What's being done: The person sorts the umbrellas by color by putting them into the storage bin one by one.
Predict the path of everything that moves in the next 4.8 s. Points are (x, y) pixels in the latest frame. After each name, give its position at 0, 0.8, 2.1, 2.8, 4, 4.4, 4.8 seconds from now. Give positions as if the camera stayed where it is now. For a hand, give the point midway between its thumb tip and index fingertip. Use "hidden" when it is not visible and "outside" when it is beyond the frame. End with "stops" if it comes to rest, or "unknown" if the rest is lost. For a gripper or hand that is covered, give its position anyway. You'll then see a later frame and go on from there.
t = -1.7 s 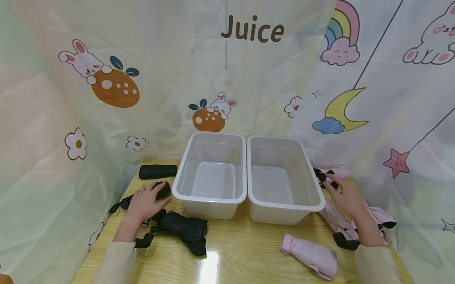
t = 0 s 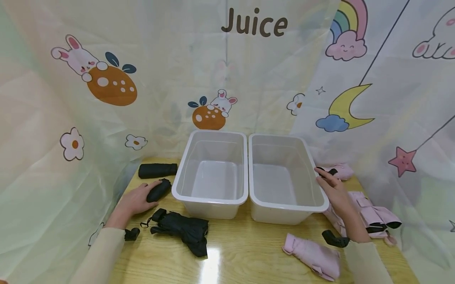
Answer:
rolled black umbrella: (150, 196) (149, 193) (163, 143) (199, 143) (220, 152) (218, 154) (219, 159)
left hand: (160, 193) (158, 189) (175, 142) (211, 143) (231, 156) (229, 159) (229, 163)

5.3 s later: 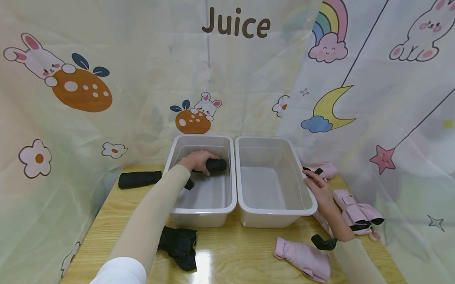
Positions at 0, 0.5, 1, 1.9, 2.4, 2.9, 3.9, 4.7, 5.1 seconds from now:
rolled black umbrella: (205, 165) (205, 175) stops
loosely folded black umbrella: (173, 241) (173, 241) (173, 241) (173, 241) (167, 244) (165, 243) (165, 246) (169, 230) (184, 189)
left hand: (216, 168) (214, 161) (188, 143) (148, 207) (173, 244) (173, 244) (176, 248) (184, 231) (196, 188)

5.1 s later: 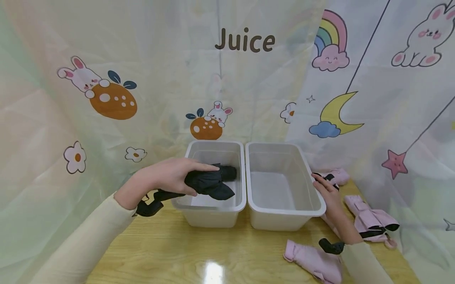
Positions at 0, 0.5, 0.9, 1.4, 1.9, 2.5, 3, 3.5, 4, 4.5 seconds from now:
loosely folded black umbrella: (198, 184) (211, 165) (217, 166) (215, 170) (217, 177) (218, 180) (218, 183) stops
left hand: (209, 183) (222, 162) (229, 164) (226, 169) (226, 180) (226, 182) (227, 183) (227, 184) (226, 185) (226, 179)

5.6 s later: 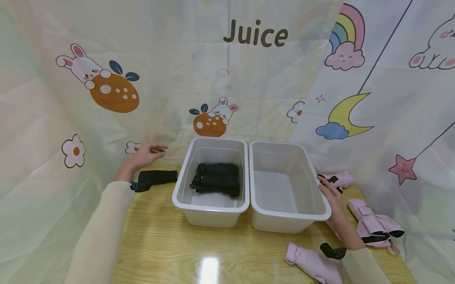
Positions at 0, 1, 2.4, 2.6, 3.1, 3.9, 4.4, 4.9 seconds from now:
rolled black umbrella with wrist loop: (157, 177) (157, 185) (149, 177) (146, 168) (170, 153) (211, 159) (215, 161) (218, 167)
left hand: (167, 151) (159, 185) (155, 174) (153, 166) (176, 154) (219, 162) (221, 164) (224, 170)

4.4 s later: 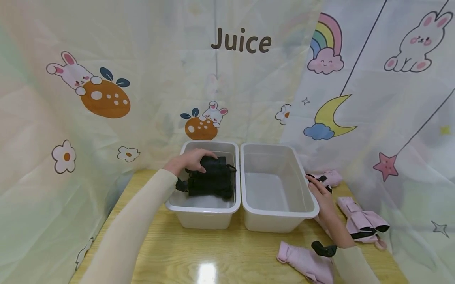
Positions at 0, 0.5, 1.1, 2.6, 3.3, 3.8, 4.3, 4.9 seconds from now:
rolled black umbrella with wrist loop: (206, 163) (210, 169) stops
rolled pink umbrella: (323, 226) (323, 226) (323, 226) (323, 226) (323, 226) (323, 226) (323, 226) (332, 230)
left hand: (213, 166) (215, 172) (218, 174) (194, 153) (178, 176) stops
right hand: (312, 181) (312, 180) (312, 180) (311, 180) (312, 180) (311, 180) (324, 181) (324, 216)

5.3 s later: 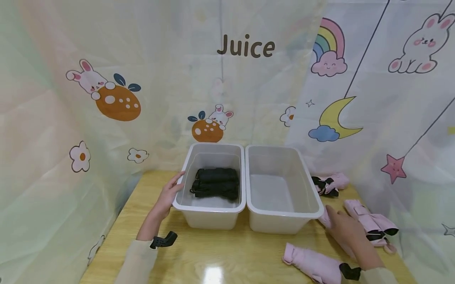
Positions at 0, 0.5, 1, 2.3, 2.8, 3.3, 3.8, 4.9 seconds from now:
rolled pink umbrella: (337, 231) (337, 232) (342, 223) (285, 151) (274, 153) (269, 158) (268, 163) (267, 172)
right hand: (330, 220) (327, 222) (332, 211) (276, 150) (266, 150) (262, 159) (263, 164) (261, 174)

